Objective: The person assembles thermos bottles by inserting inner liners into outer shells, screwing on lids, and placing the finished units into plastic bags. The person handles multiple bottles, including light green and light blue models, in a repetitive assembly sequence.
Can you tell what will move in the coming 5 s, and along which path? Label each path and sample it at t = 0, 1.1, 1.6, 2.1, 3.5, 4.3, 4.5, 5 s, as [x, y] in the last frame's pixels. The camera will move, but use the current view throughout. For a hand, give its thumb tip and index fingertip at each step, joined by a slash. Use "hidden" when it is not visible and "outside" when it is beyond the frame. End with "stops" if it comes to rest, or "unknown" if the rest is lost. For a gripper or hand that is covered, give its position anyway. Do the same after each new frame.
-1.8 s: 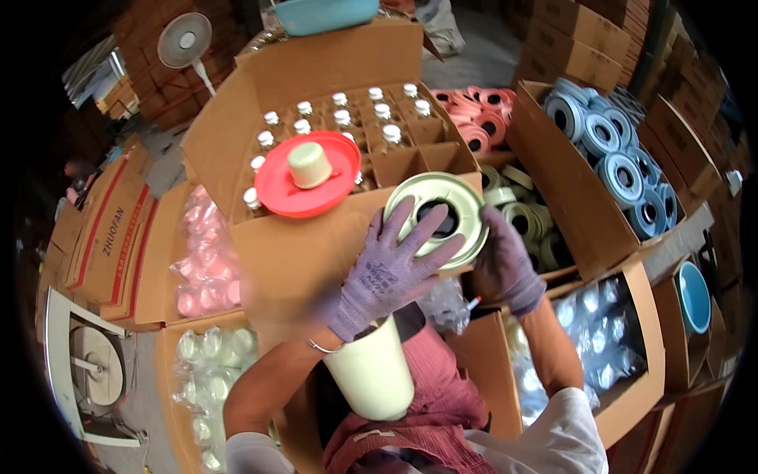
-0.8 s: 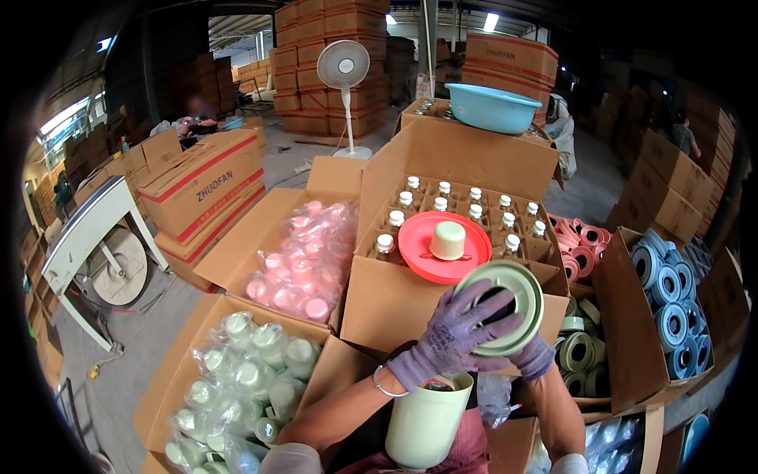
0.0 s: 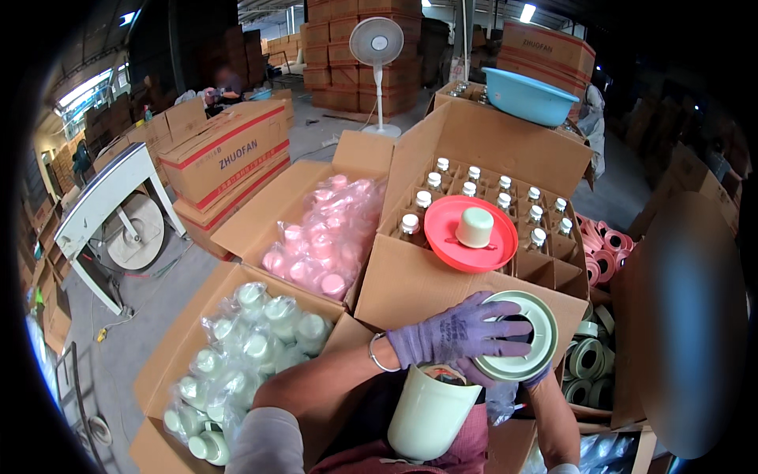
light green thermos body: [431, 412] [430, 423] [474, 443] [477, 417] [476, 403] [473, 407] [466, 410] [425, 436]
light green thermos base ring: [513, 335] [461, 378] [528, 455] [532, 431] [532, 412] [528, 411] [522, 390] [461, 394]
left hand: [489, 377]/[526, 347] [438, 357]/[455, 347] [457, 431]/[468, 419] [460, 404]/[477, 391] [454, 381]/[465, 375] [449, 384]/[457, 377] [433, 402]/[440, 378] [418, 440]/[410, 405]
right hand: [505, 323]/[493, 303] [471, 414]/[475, 385] [535, 432]/[515, 416] [547, 400]/[521, 396] [541, 398]/[536, 373] [531, 398]/[527, 373] [528, 368]/[511, 358] [445, 418]/[439, 398]

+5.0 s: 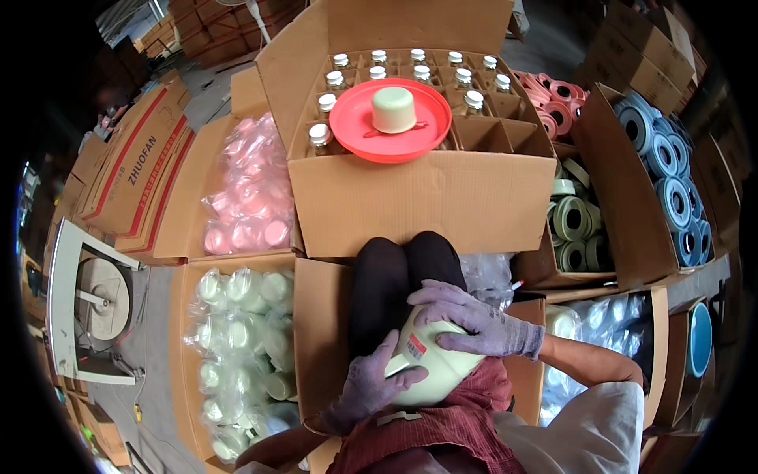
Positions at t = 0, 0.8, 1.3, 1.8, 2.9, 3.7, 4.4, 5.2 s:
light green thermos body: [429, 361] [300, 235] [310, 240] [242, 233] [399, 386] [389, 406] [388, 329] [392, 358]
light green thermos base ring: [444, 310] hidden hidden hidden [453, 364] [448, 361] [411, 250] hidden
light green cup cap: [393, 109] [383, 235] [423, 267] [355, 252] hidden hidden [379, 393] [408, 276]
red two-pronged wrench: [396, 130] [396, 130] [396, 130] [396, 130] [504, 319] [471, 345] [421, 78] [396, 140]
left hand: [422, 373]/[397, 336] [292, 269]/[294, 272] [273, 275]/[288, 280] [228, 277]/[243, 293] [400, 324]/[391, 336] [398, 352]/[399, 346] [381, 289]/[392, 297] [264, 377]/[239, 367]
right hand: [437, 344]/[421, 323] [396, 270]/[385, 204] [430, 241]/[408, 259] [359, 285]/[361, 237] [502, 352]/[487, 351] [448, 372]/[451, 348] [417, 87]/[414, 72] [399, 264]/[393, 248]

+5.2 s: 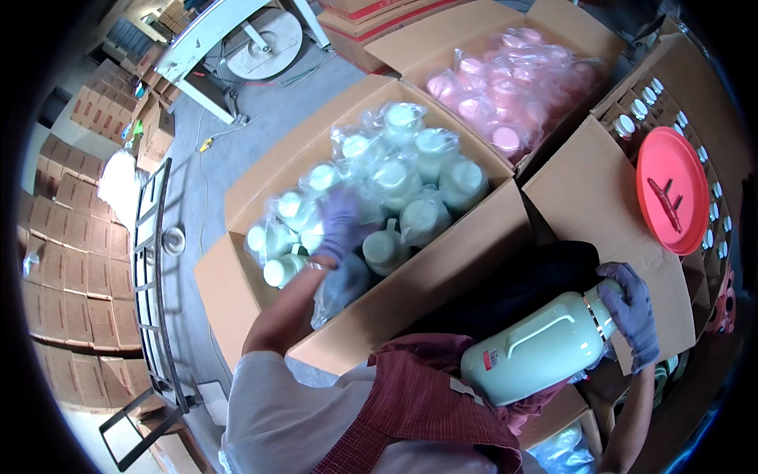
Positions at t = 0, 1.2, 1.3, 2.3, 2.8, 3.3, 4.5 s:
light green thermos body: [535, 350] [571, 380] [571, 380] [571, 380] [530, 347] [502, 324] [544, 464]
light green cup cap: [604, 308] [639, 344] [639, 344] [639, 344] [593, 303] [567, 251] [577, 444]
clear plastic bag: hidden [647, 208] [636, 213] [634, 272] [534, 300] [495, 279] [545, 452]
left hand: [378, 229]/[364, 200] [620, 229]/[623, 202] [608, 218]/[609, 192] [586, 269]/[598, 255] [412, 325]/[417, 323] [475, 237]/[481, 240] [545, 439]/[552, 438]
right hand: [602, 290]/[605, 272] [652, 310]/[650, 302] [651, 315]/[648, 307] [615, 334]/[618, 324] [486, 408]/[492, 407] [489, 446]/[497, 441] unknown

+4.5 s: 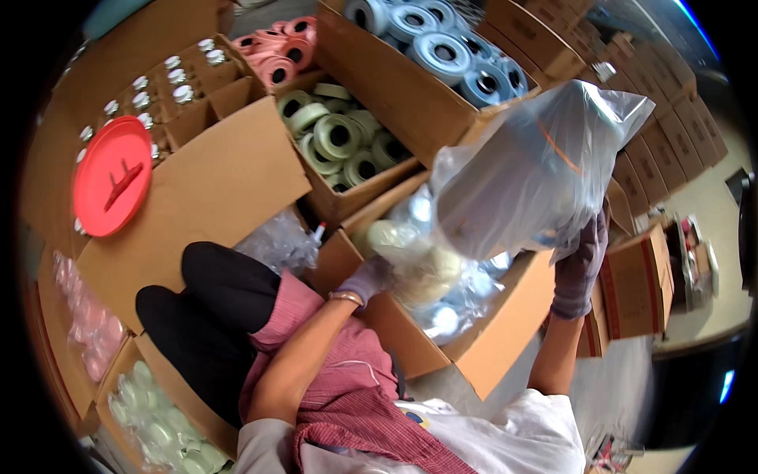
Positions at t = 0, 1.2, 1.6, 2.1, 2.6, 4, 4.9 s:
light blue thermos body: [515, 190] [137, 263] [192, 316] [173, 277] [179, 324] [201, 370] [243, 401]
clear plastic bag: [539, 166] [302, 200] [277, 217] stops
light blue cup cap: [598, 124] [234, 239] hidden hidden hidden [187, 307] [214, 84]
silver glass thermos liner: hidden hidden [201, 61] [206, 89] [160, 101] [234, 337] [187, 315]
left hand: [395, 270]/[397, 258] [107, 286]/[114, 270] [199, 338]/[203, 323] [191, 282]/[205, 266] [125, 174]/[86, 136] [202, 386]/[181, 370] [215, 414]/[198, 402]
right hand: [583, 218]/[579, 194] [327, 229]/[324, 222] [226, 121]/[234, 117] [196, 99]/[204, 77] [238, 69]/[225, 85] [203, 307]/[188, 346] [214, 245]/[175, 195]

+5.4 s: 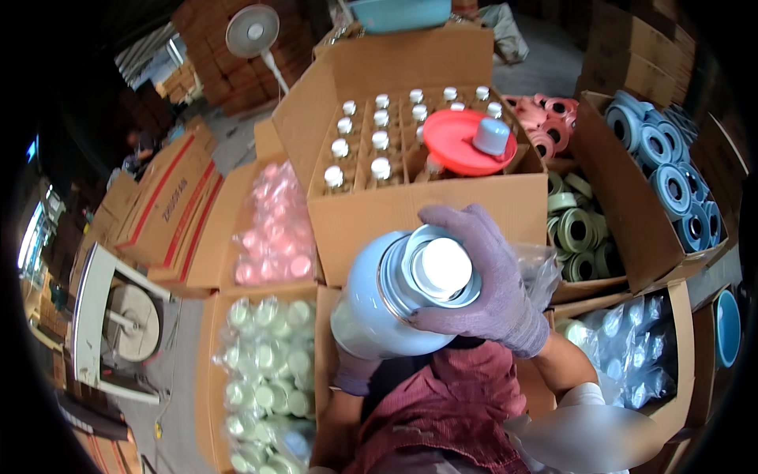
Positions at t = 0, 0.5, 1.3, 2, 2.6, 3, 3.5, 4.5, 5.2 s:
light blue thermos body: [388, 299] [399, 258] [441, 306] [440, 339] [427, 342] [427, 342] [427, 342] [441, 360] [464, 336]
silver glass thermos liner: [438, 269] [437, 237] [439, 296] [432, 313] [425, 317] [425, 317] [425, 317] hidden hidden
light blue thermos base ring: hidden hidden hidden [687, 173] [422, 196] [422, 218] [408, 264] [479, 318] hidden
left hand: [401, 322]/[373, 284] [411, 280]/[390, 250] [427, 323]/[433, 288] [435, 314]/[432, 292] [417, 217]/[406, 196] [394, 230]/[418, 234] [406, 298]/[406, 251] [433, 312]/[432, 290] [431, 311]/[439, 303]
right hand: [417, 323]/[428, 217] [415, 268]/[413, 203] [461, 351]/[471, 343] [673, 177]/[679, 159] [432, 227]/[444, 175] [436, 242]/[411, 227] [471, 225]/[461, 229] [484, 364]/[480, 324] [536, 271]/[512, 272]

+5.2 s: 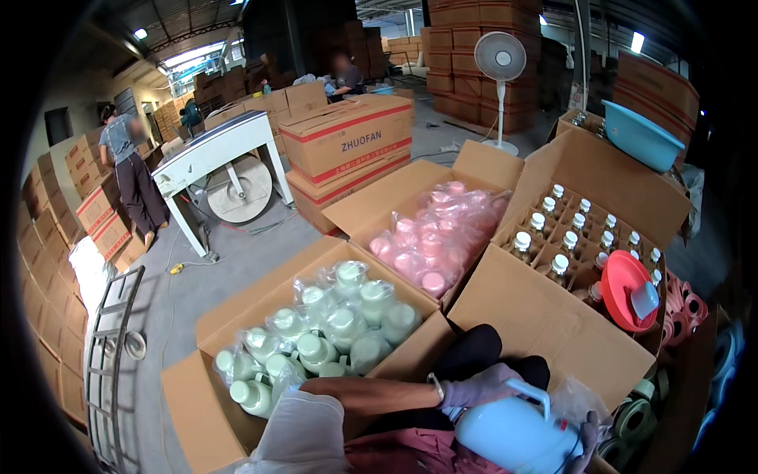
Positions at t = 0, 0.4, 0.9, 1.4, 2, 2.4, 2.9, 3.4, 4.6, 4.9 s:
red two-pronged wrench: [634, 308] [634, 308] [634, 308] [634, 308] [634, 308] [634, 308] [634, 308] [634, 308] [637, 296] [551, 397]
light blue thermos body: [515, 436] [509, 428] [533, 411] [544, 404] [527, 399] [500, 299] [545, 280] [556, 295] [458, 369] [448, 371]
light blue cup cap: [644, 300] [644, 300] [644, 300] [644, 300] [644, 300] [650, 295] [606, 340] [560, 372] hidden hidden
light blue thermos base ring: hidden hidden hidden hidden [578, 412] [520, 237] hidden hidden [504, 369] [492, 383]
left hand: [514, 401]/[521, 399] [515, 402]/[526, 395] [536, 413]/[546, 402] [545, 411]/[561, 402] [505, 374]/[516, 369] [479, 335]/[476, 305] [538, 338]/[537, 308] [519, 324]/[540, 321] [437, 340]/[445, 341] [459, 336]/[467, 339]
right hand: [597, 428]/[580, 417] [598, 427]/[586, 411] [606, 421]/[598, 402] [608, 412]/[602, 393] [579, 412]/[583, 386] [639, 288]/[657, 267] [585, 364]/[606, 340] [539, 385]/[584, 359] [634, 285]/[636, 289] [545, 387]/[543, 377]

